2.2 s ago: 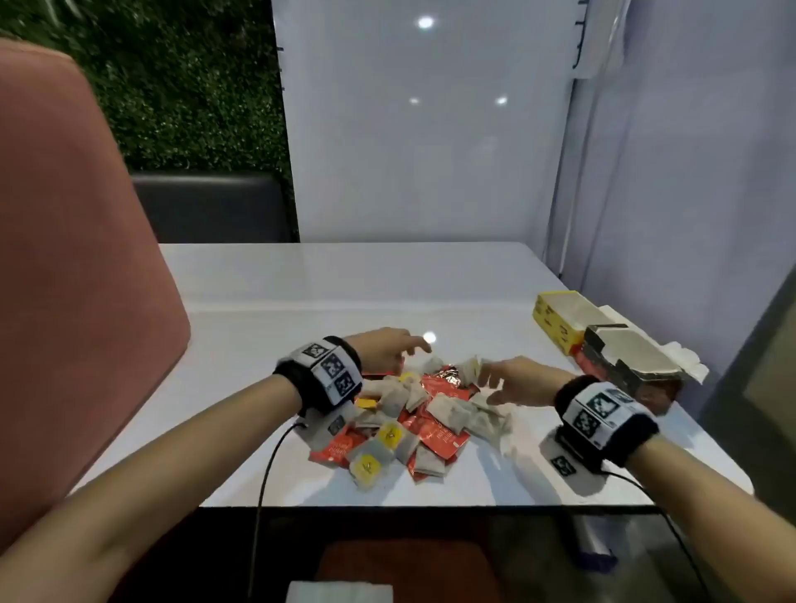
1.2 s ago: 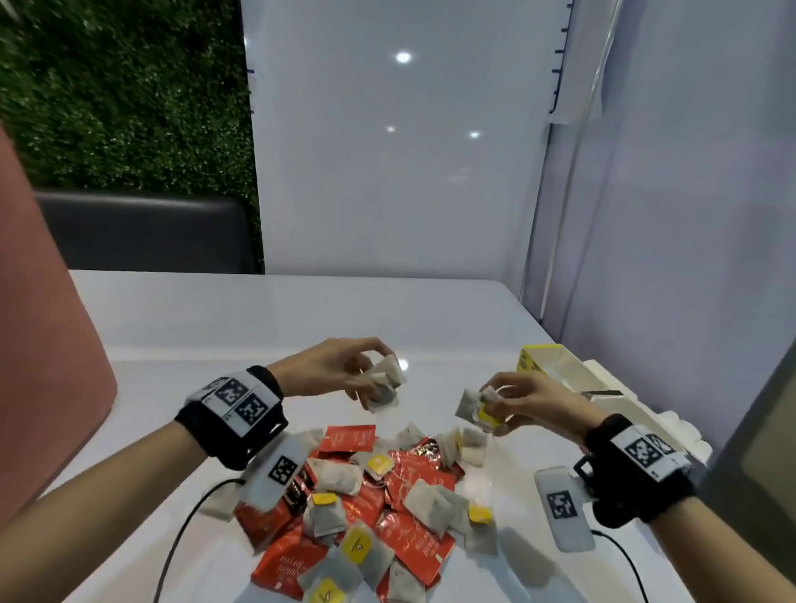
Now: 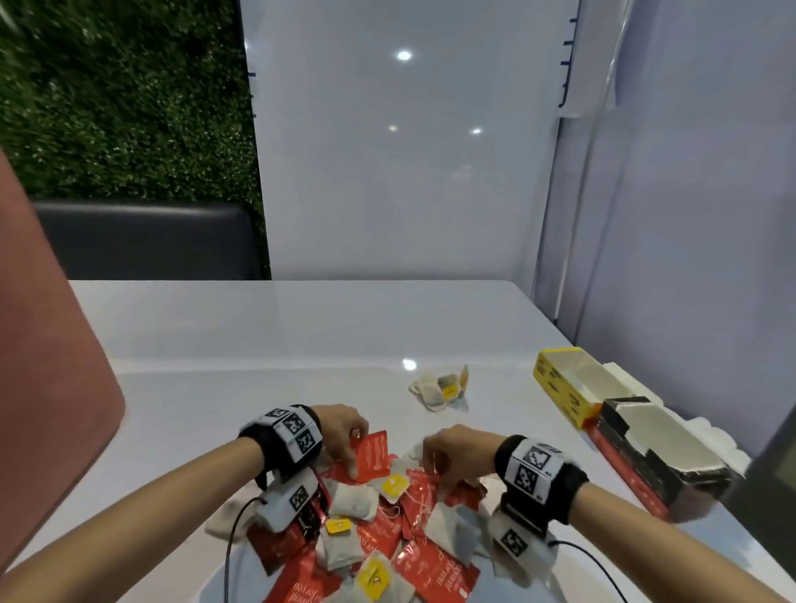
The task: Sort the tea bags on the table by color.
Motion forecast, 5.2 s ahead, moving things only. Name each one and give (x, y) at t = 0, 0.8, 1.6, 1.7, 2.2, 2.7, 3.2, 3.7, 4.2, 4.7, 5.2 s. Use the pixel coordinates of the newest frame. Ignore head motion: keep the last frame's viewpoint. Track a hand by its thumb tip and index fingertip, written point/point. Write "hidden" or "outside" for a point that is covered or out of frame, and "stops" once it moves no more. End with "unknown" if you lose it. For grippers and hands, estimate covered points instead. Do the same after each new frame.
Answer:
pair of red tea packets: (368, 455) (388, 462) (295, 374) (294, 383) (286, 402) (286, 402) (286, 402) hidden hidden hidden hidden
red tea packets: (422, 494) (484, 407) (347, 337) (332, 346) (291, 386) stops
white tea bag: hidden hidden (259, 464) (259, 464) (259, 464) (247, 470) (234, 477) (382, 374) (428, 388) hidden hidden
white tea bag: hidden hidden (321, 459) (321, 459) (321, 459) (321, 459) (344, 460) (461, 349) (453, 369) hidden hidden
white tea bag: hidden hidden hidden hidden hidden hidden hidden (487, 463) (479, 466) (470, 469) (491, 467)
left hand: (355, 476)/(360, 445) (380, 475)/(382, 455) (289, 373)/(274, 376) (294, 378)/(277, 385) (266, 411)/(271, 399) (245, 520)/(282, 425) (246, 487)/(253, 462) (398, 373)/(393, 365) (430, 371)/(429, 344) (397, 507)/(446, 447) (424, 480)/(444, 453)
right hand: (439, 497)/(430, 475) (491, 402)/(493, 388) (357, 336)/(362, 329) (343, 344)/(347, 339) (321, 383)/(336, 384) (360, 447)/(353, 422) (346, 456)/(349, 443) (463, 357)/(468, 350) (463, 367)/(471, 355) (474, 509)/(459, 449) (492, 465)/(484, 453)

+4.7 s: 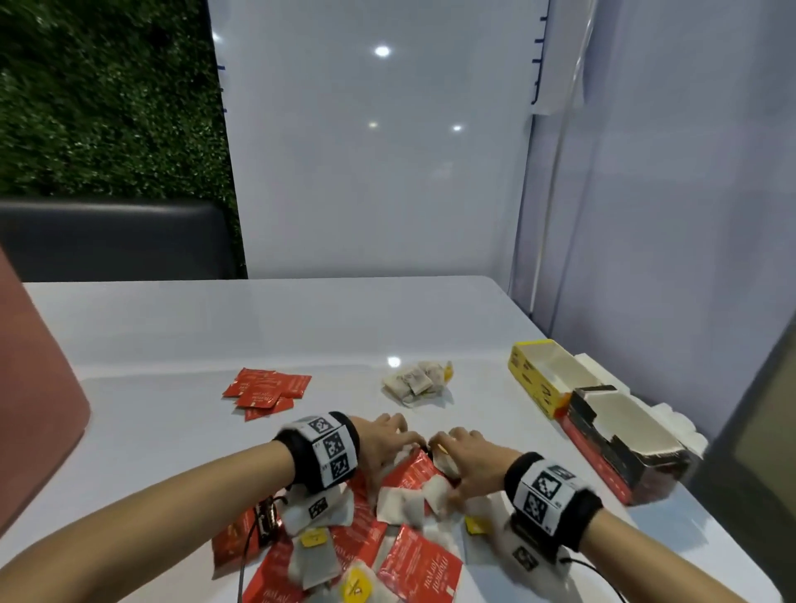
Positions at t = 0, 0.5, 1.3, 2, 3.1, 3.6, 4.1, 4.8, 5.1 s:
white tea bag with yellow tag: hidden (399, 458) (389, 329) (402, 363) hidden hidden hidden hidden hidden
white tea bag: (444, 461) (464, 459) (438, 334) (432, 345) hidden hidden hidden hidden hidden
bunch of red tea packets: hidden hidden hidden hidden (374, 437) (236, 530) (206, 488) (251, 391) (243, 391)
bunch of red tea packets: hidden (447, 469) (447, 469) (447, 469) (469, 455) (455, 589) (448, 444) (293, 368) (279, 397)
left hand: (371, 502)/(421, 441) (398, 474)/(419, 447) (380, 328)/(385, 321) (377, 352)/(383, 317) (373, 445)/(371, 429) (238, 529)/(244, 505) (207, 494)/(214, 483) (253, 378)/(221, 360) (259, 447)/(247, 423)
right hand: (447, 500)/(433, 442) (465, 457)/(458, 446) (440, 325)/(443, 320) (438, 340)/(429, 334) (463, 450)/(465, 438) (435, 563)/(425, 538) (447, 443)/(461, 432) (292, 360)/(296, 352) (291, 368)/(308, 350)

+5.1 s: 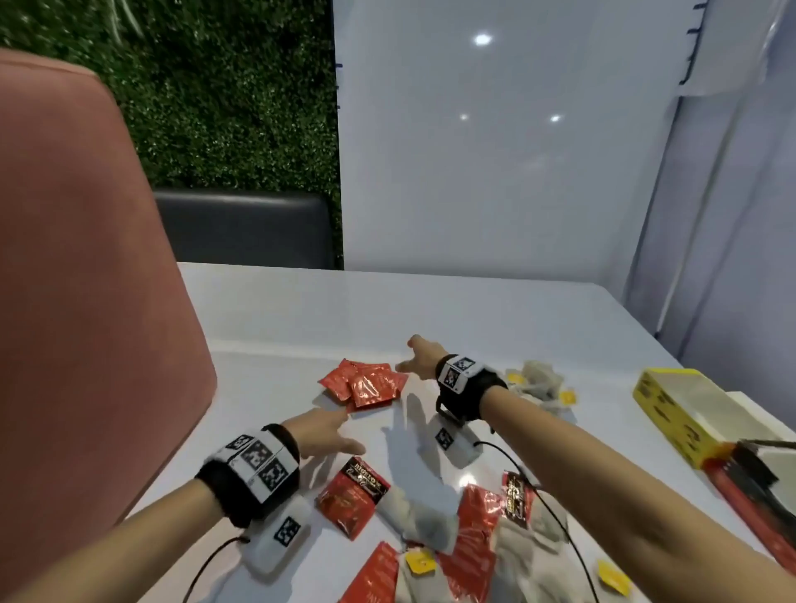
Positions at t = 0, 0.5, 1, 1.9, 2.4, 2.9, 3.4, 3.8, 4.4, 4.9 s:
red and black tea packet: (352, 495) (336, 465) (325, 601) (363, 511) (342, 394) stops
red and black tea packets: (516, 497) (519, 499) (509, 478) (504, 468) (474, 413) (380, 383) (379, 441) stops
bunch of white tea bags: hidden hidden hidden hidden hidden hidden (422, 591) outside (403, 554) (435, 436)
bunch of white tea bags with yellow tag: hidden hidden hidden hidden hidden hidden (535, 578) (530, 578) (531, 546) (561, 479)
left hand: (363, 444)/(350, 417) (351, 440)/(352, 424) (352, 578)/(362, 542) (376, 478)/(366, 475) (333, 383)/(341, 376) (338, 359)/(323, 346) outside/(439, 549) outside/(458, 574) (375, 558)/(412, 543) (425, 433)/(451, 415)
right hand: (395, 368)/(410, 350) (520, 490)/(504, 472) (497, 473)/(491, 453) (490, 449)/(493, 436) (474, 389)/(480, 391) (378, 354)/(388, 367) outside/(535, 481) outside/(509, 514) (555, 556)/(539, 526) (564, 502)/(572, 487)

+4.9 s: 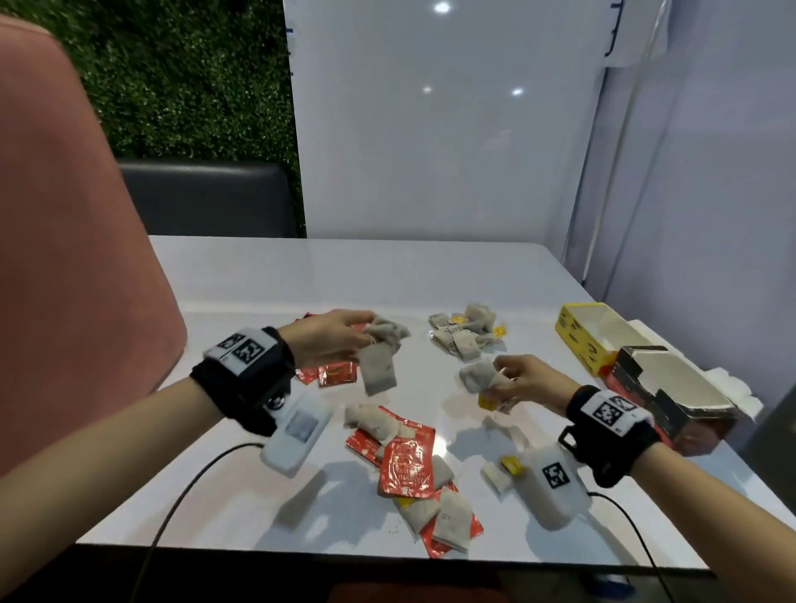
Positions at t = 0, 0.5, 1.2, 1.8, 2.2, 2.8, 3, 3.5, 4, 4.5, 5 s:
bunch of white tea bags: (379, 351) (453, 292) hidden hidden hidden hidden hidden hidden hidden hidden hidden
bunch of white tea bags with yellow tag: (483, 380) (559, 356) (458, 311) hidden hidden hidden hidden hidden hidden hidden hidden
white tea bag: (373, 421) (373, 421) (373, 421) (378, 419) (361, 399) (365, 337) (421, 302) hidden hidden hidden hidden
white tea bags: (453, 520) (453, 520) (453, 520) (453, 520) (452, 486) (508, 430) (529, 364) (461, 310) hidden hidden hidden
red tea packets: (407, 464) (407, 464) (407, 464) (407, 464) (407, 464) (407, 464) (407, 464) (407, 464) (401, 456) (393, 442) (381, 392)
red tea packet: hidden hidden hidden (452, 495) (452, 495) (452, 495) (452, 495) (452, 495) (452, 495) (447, 467) (476, 422)
left hand: (369, 345)/(391, 332) (441, 290)/(453, 285) (365, 385)/(392, 359) (393, 425)/(381, 392) (366, 402)/(365, 381) (366, 338)/(370, 329) (419, 304)/(420, 295) (428, 359)/(417, 349) (405, 457)/(390, 401) (397, 441)/(388, 426) (386, 394)/(382, 343)
right hand: (483, 396)/(490, 386) (554, 362)/(560, 359) (466, 305)/(466, 299) (462, 518)/(468, 445) (441, 504)/(441, 448) (496, 443)/(501, 429) (511, 371)/(527, 364) (479, 309)/(472, 300) (448, 428)/(449, 389) (443, 481)/(447, 442) (483, 427)/(481, 409)

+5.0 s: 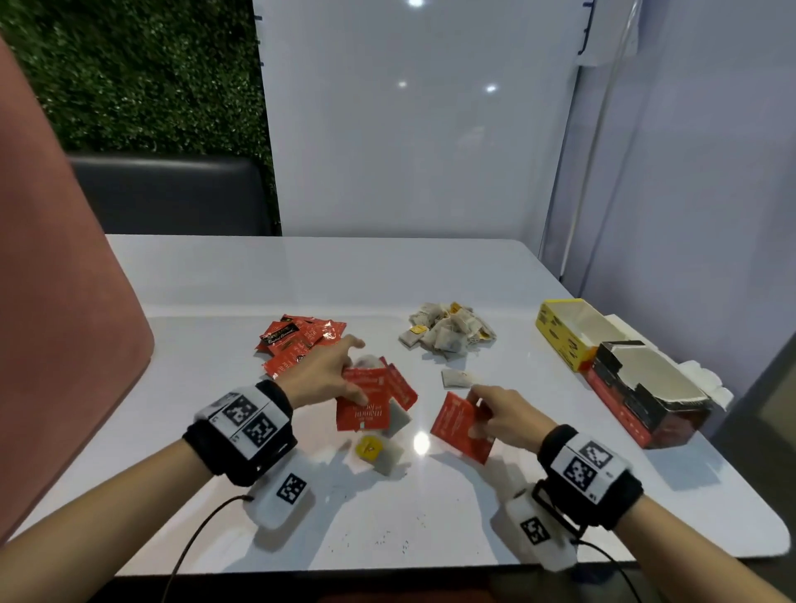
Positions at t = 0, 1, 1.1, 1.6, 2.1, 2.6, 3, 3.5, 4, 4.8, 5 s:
red tea packets: (364, 398) (375, 383) (363, 379) (333, 420) (316, 374) (287, 307) (300, 332) (327, 318) (327, 318) hidden hidden
red tea packet: (463, 426) (415, 361) (418, 363) (464, 408) (432, 375) hidden hidden hidden hidden hidden hidden
white tea bags with yellow tag: (378, 453) (378, 453) (378, 453) (378, 453) (378, 453) (378, 453) (378, 453) (373, 431) (475, 267) hidden hidden
pile of red tea packets: hidden hidden hidden hidden hidden hidden hidden hidden (300, 344) (324, 355) (324, 356)
left hand: (369, 400)/(364, 346) (396, 379)/(393, 323) (380, 376)/(378, 338) (350, 420)/(344, 406) (329, 371)/(330, 353) (300, 303)/(296, 303) (306, 334)/(268, 313) (383, 329)/(368, 290) (438, 351)/(422, 292) (338, 340)/(311, 305) (347, 368)/(327, 324)
right hand: (469, 430)/(466, 411) (417, 366)/(419, 356) (421, 368)/(420, 353) (464, 412)/(457, 399) (435, 379)/(438, 362) (350, 340)/(360, 323) (396, 507)/(386, 413) (385, 451)/(373, 437) (469, 306)/(473, 296) (362, 356)/(354, 336) (365, 413)/(355, 393)

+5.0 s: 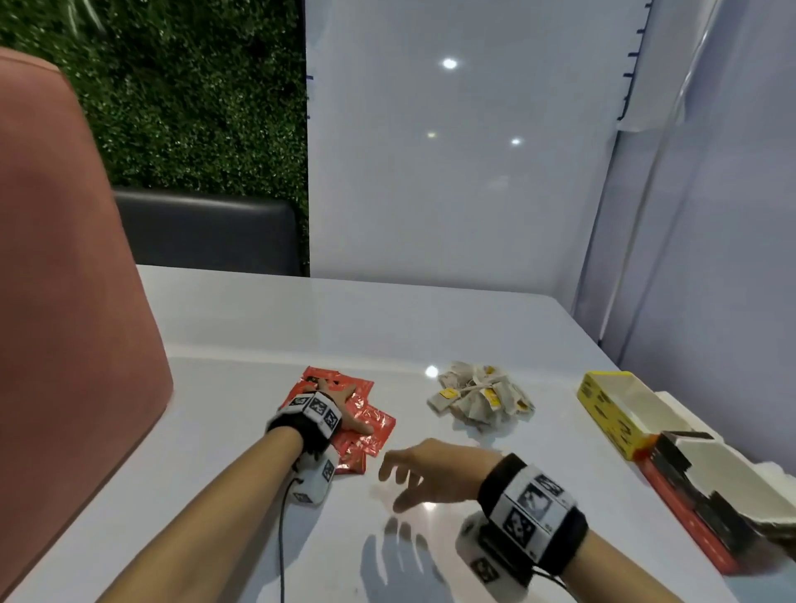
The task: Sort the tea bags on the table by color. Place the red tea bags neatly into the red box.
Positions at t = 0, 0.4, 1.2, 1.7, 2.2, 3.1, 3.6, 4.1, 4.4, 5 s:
pile of red tea packets: (347, 419) (361, 493) (395, 530) (399, 567) stops
red and black Bigelow tea packet: hidden hidden (459, 520) (378, 531) (312, 570) (388, 514) (402, 478) (397, 544) (390, 564) (341, 565)
red and black Bigelow tea packet: hidden hidden hidden hidden outside (435, 533) (477, 482) (450, 527) (401, 561) (352, 568)
red tea packet: hidden hidden hidden hidden hidden hidden (460, 548) (451, 534) (446, 527) (438, 516)
left hand: (372, 436)/(352, 381) (391, 528)/(385, 446) (438, 504)/(395, 453) (389, 474)/(416, 525) (327, 547)/(360, 540) (398, 474)/(429, 492) (405, 463)/(424, 460) (418, 512)/(442, 501) (414, 532)/(441, 533) (375, 545)/(393, 540)
right hand: (394, 505)/(383, 474) (421, 525)/(411, 458) (468, 528)/(465, 496) (383, 549)/(378, 513) outside/(390, 577) (431, 550)/(440, 545) (481, 487)/(468, 472) (451, 527)/(466, 482) (406, 549)/(419, 498) (450, 523)/(460, 482)

